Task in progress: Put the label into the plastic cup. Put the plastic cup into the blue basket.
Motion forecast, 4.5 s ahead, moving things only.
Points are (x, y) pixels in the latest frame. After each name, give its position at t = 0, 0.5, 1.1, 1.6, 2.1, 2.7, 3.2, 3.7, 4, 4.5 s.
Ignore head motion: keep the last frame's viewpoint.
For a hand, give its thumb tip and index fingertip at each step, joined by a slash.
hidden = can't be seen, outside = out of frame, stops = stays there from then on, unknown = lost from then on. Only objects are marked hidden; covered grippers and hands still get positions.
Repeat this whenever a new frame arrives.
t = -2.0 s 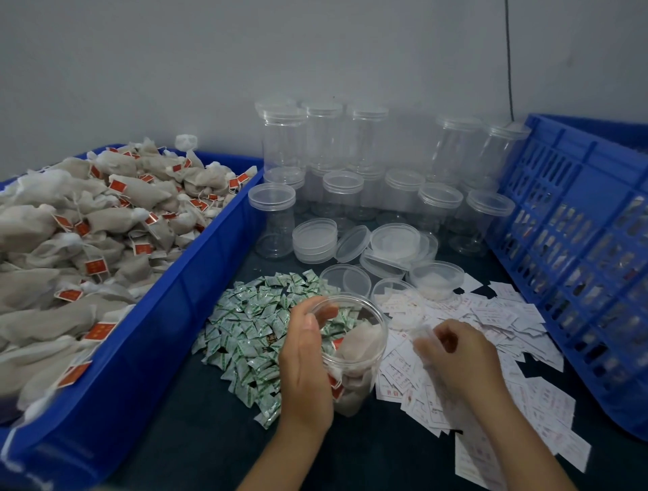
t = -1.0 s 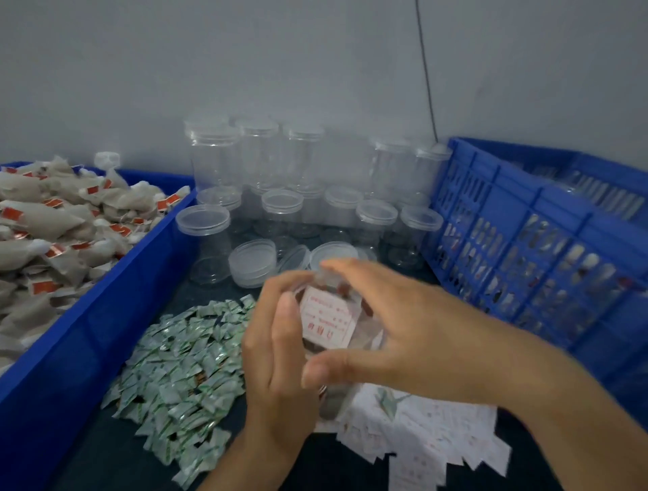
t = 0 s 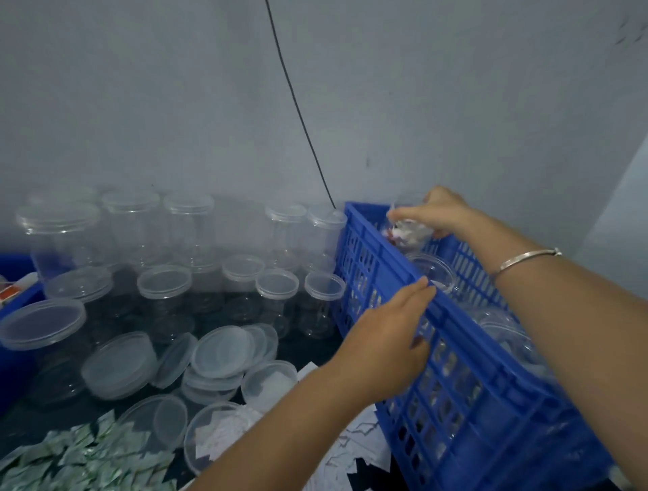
clear plastic cup: (410, 227) (407, 245) hidden hidden hidden hidden hidden hidden hidden hidden
clear plastic cup: (67, 248) (67, 248) (67, 248) (67, 248) (73, 242) (122, 335) (100, 465) outside outside outside
clear plastic lid: (59, 216) (59, 216) (59, 216) (59, 216) (63, 215) (141, 332) outside outside (199, 459) (99, 346)
left hand: (425, 333)/(437, 279) (421, 342)/(438, 281) (259, 303)/(262, 260) (91, 317)/outside (99, 249)/(30, 245) (125, 381)/(88, 308) outside/(73, 412) outside/(119, 464) outside/(39, 452) outside
right hand: (384, 215)/(416, 218) (382, 223)/(405, 232) (258, 207)/(283, 200) (89, 302)/(124, 287) (93, 286)/(126, 279) (95, 272)/(132, 303) outside/(121, 442) outside (222, 481)/(197, 438) (65, 374)/(127, 343)

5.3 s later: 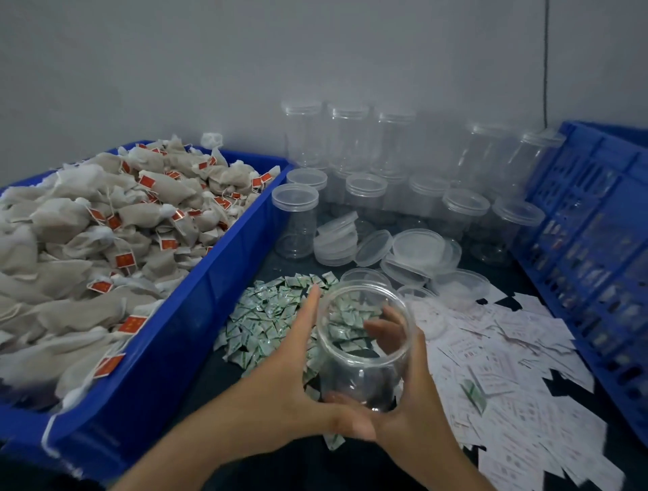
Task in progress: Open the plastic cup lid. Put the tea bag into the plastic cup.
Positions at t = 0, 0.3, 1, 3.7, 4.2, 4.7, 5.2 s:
clear plastic cup: (362, 349) (367, 363) (370, 364) stops
tea bag with red tag: hidden hidden hidden (373, 387) (374, 375) stops
left hand: (374, 428)/(330, 269) (199, 209)/(191, 192) (210, 216)/(216, 204) (211, 225)/(203, 202) (315, 258)/(323, 241) (156, 287)/(156, 279) (169, 262)/(166, 251)
right hand: (324, 410)/(374, 308) (329, 417)/(378, 323) (331, 414)/(378, 323) (333, 415)/(384, 323) (330, 414)/(377, 328) stops

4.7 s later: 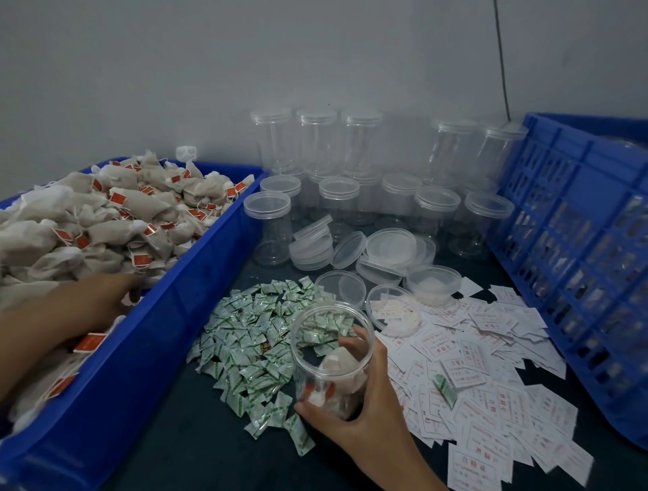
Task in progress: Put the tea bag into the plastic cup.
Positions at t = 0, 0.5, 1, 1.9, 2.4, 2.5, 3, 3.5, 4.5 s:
tea bag with red tag: hidden hidden (156, 254) (326, 348) stops
tea bag with red tag: hidden hidden hidden hidden hidden (157, 249) (337, 293) hidden hidden
left hand: (131, 301)/(130, 294) (141, 276)/(138, 265) (156, 238)/(152, 242) (158, 270)/(155, 265) (149, 267)/(141, 255) (174, 236)/(158, 222) (283, 281)/(285, 272) (274, 315)/(266, 312) (316, 325)/(325, 324)
right hand: (295, 416)/(346, 326) (296, 415)/(343, 326) (297, 414)/(345, 325) (296, 411)/(345, 322) (297, 411)/(349, 320) (296, 410)/(350, 318) (295, 408)/(345, 320) (297, 409)/(351, 320) (392, 336)/(391, 323)

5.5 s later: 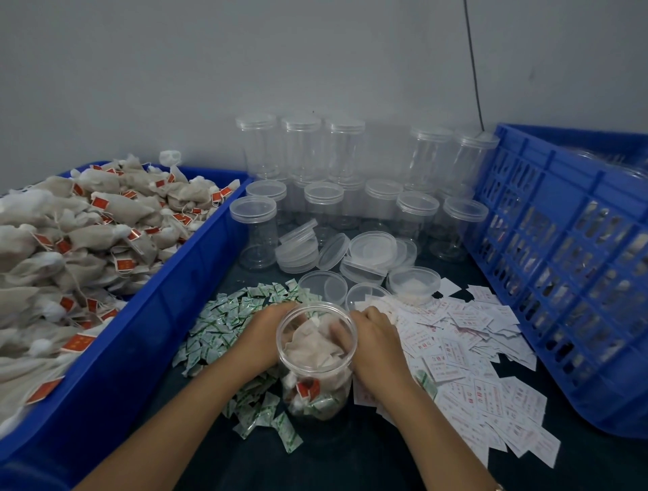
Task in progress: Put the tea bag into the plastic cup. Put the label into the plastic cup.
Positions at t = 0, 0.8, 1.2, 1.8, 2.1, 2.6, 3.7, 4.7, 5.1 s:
clear plastic cup: (317, 361) (318, 360) (315, 362) (337, 337) (474, 248) outside outside hidden hidden
tea bag with red tag: (314, 346) (316, 344) (313, 345) (320, 325) hidden hidden hidden hidden hidden
white paper label: hidden (369, 342) (377, 294) (341, 347) (469, 264) outside hidden hidden hidden
left hand: (299, 332)/(306, 324) (298, 319)/(302, 315) (269, 305)/(320, 320) (280, 280)/(332, 296) (408, 200)/(468, 210) (460, 242)/(484, 232) (541, 197)/(551, 181) (270, 238)/(230, 224) (276, 243)/(237, 218)
right hand: (335, 319)/(341, 317) (368, 327)/(371, 327) (381, 284)/(381, 279) (357, 314)/(350, 247) (459, 278)/(433, 183) (644, 79)/outside outside (243, 209)/(261, 182) (234, 213)/(257, 181)

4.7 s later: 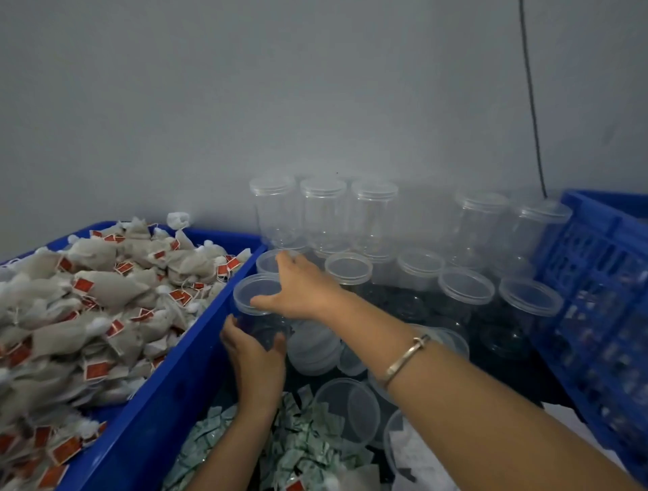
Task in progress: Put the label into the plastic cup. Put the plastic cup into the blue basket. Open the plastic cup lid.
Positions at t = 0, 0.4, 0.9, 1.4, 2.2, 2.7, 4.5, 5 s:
clear plastic cup: (263, 322) (268, 320) (314, 395) outside outside outside hidden hidden
clear plastic lid: (259, 294) (264, 284) (349, 397) outside outside (428, 342) (418, 361) (418, 361)
left hand: (280, 331)/(233, 311) (287, 341)/(241, 306) (348, 436)/(282, 349) outside outside outside unknown
right hand: (248, 301)/(273, 260) (235, 308)/(269, 260) (292, 437)/(350, 382) outside/(308, 466) outside (398, 356)/(431, 330) unknown

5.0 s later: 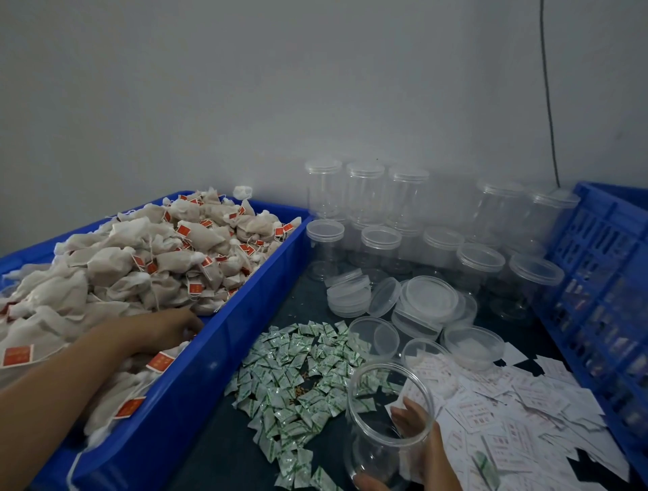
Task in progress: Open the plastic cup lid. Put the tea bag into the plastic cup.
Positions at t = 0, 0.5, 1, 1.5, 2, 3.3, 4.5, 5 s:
tea bag with red tag: hidden (286, 290) (401, 437) (398, 436) (397, 436) (396, 452) stops
tea bag with red tag: hidden hidden hidden hidden hidden hidden (307, 278) (450, 183)
left hand: (193, 332)/(203, 333) (308, 296)/(299, 308) (397, 315)/(380, 334) (290, 287)/(272, 293) (156, 350)/(143, 353) (251, 262)/(252, 262) (290, 255)/(301, 259) (399, 180)/(424, 168)

